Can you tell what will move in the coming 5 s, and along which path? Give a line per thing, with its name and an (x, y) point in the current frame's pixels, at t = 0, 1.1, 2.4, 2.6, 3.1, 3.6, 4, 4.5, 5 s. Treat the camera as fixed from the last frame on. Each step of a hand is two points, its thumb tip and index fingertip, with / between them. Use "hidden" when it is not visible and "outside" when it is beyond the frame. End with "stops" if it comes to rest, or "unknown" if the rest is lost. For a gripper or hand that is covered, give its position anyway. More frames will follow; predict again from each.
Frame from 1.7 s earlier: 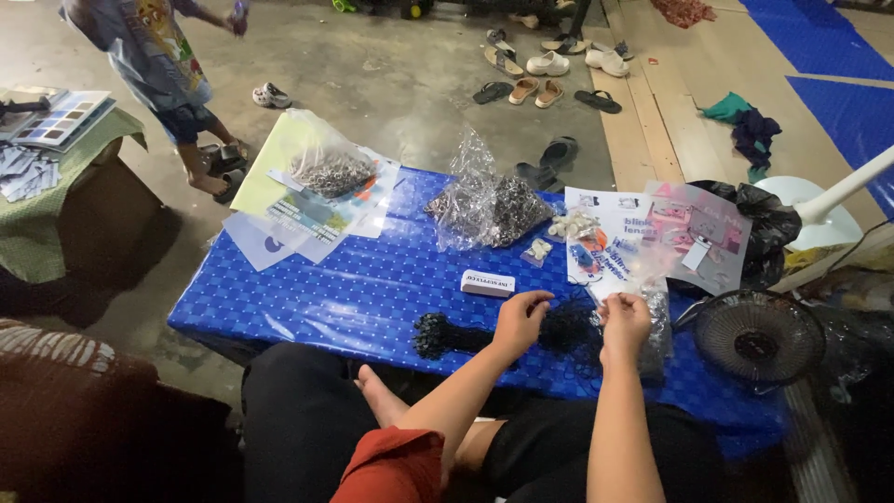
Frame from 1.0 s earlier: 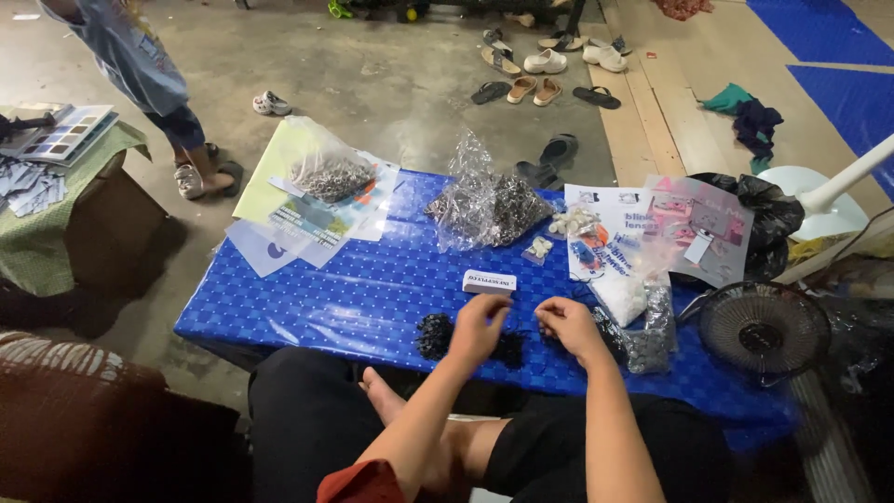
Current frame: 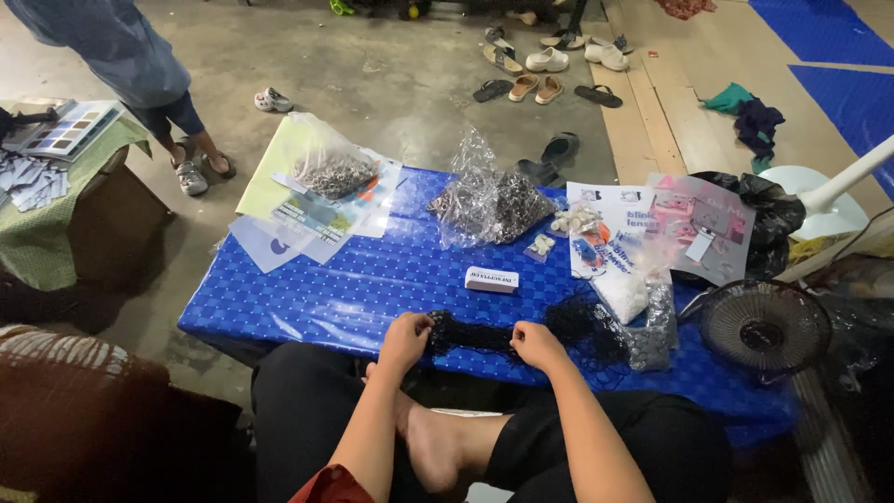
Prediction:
thin black tag string: hidden hidden (547, 298) (555, 298) (551, 304) (538, 308) (539, 309) (533, 316) (485, 325)
left hand: (428, 332)/(431, 328) (432, 323)/(439, 318) (533, 303)/(534, 298) (532, 301)/(534, 295) (532, 309)/(540, 303) (532, 315)/(537, 309) (531, 310)/(536, 308) (515, 318)/(515, 316) (443, 320)/(439, 319)
right hand: (515, 342)/(516, 347) (566, 306)/(564, 306) (560, 303)/(556, 300) (574, 300)/(571, 298) (563, 313)/(559, 301) (540, 316)/(533, 307) (543, 314)/(540, 312) (550, 317)/(551, 320) (527, 327)/(530, 332)

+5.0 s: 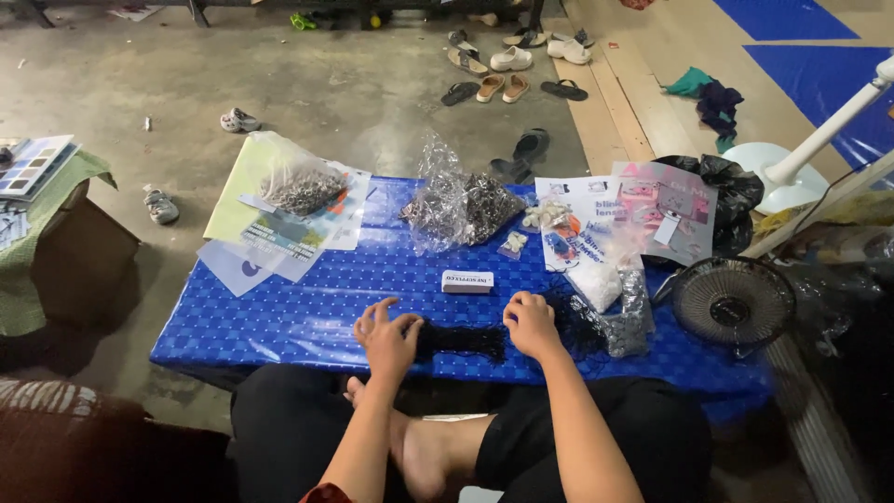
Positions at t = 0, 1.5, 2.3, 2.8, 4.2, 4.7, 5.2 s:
thin black tag string: hidden hidden hidden (540, 295) (498, 319) (514, 312) (500, 311)
left hand: (421, 323)/(417, 323) (406, 328)/(406, 322) (403, 330)/(404, 325) (403, 331)/(404, 325) (494, 326)/(495, 322) (493, 323)/(500, 318) (500, 319)/(499, 311)
right hand: (505, 322)/(509, 326) (525, 328)/(522, 325) (539, 320)/(532, 316) (552, 304)/(540, 291) (502, 323)/(498, 322) (531, 312)/(526, 308) (508, 321)/(498, 308)

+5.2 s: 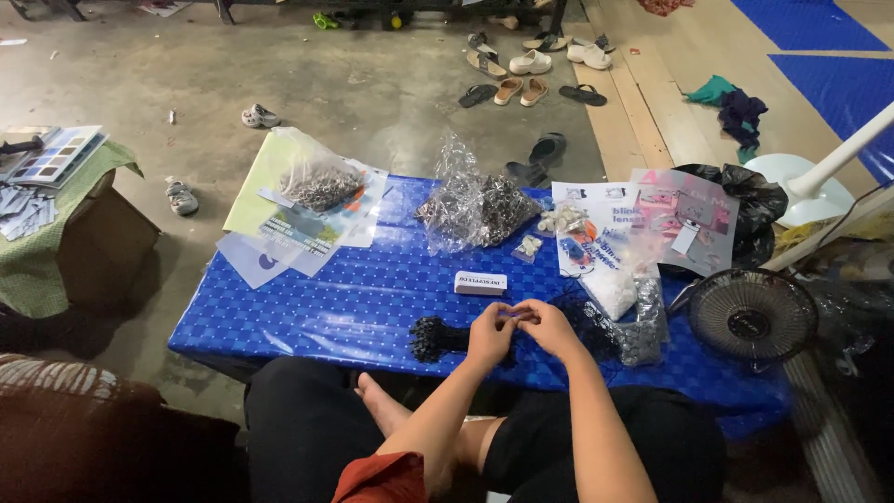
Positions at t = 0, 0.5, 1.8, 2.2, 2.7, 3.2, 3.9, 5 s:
thin black tag string: (513, 314) (510, 322) (462, 333) hidden hidden hidden hidden hidden
left hand: (513, 323)/(512, 315) (505, 321)/(505, 318) (420, 335)/(422, 330) (418, 331)/(422, 322) (422, 332)/(427, 324) (415, 330)/(423, 324) stops
right hand: (521, 325)/(511, 312) (520, 323)/(512, 325) (506, 345)/(506, 350) (539, 328)/(537, 323) (542, 335)/(535, 336) (558, 326)/(555, 321) (545, 308)/(548, 304) (541, 303)/(540, 293)

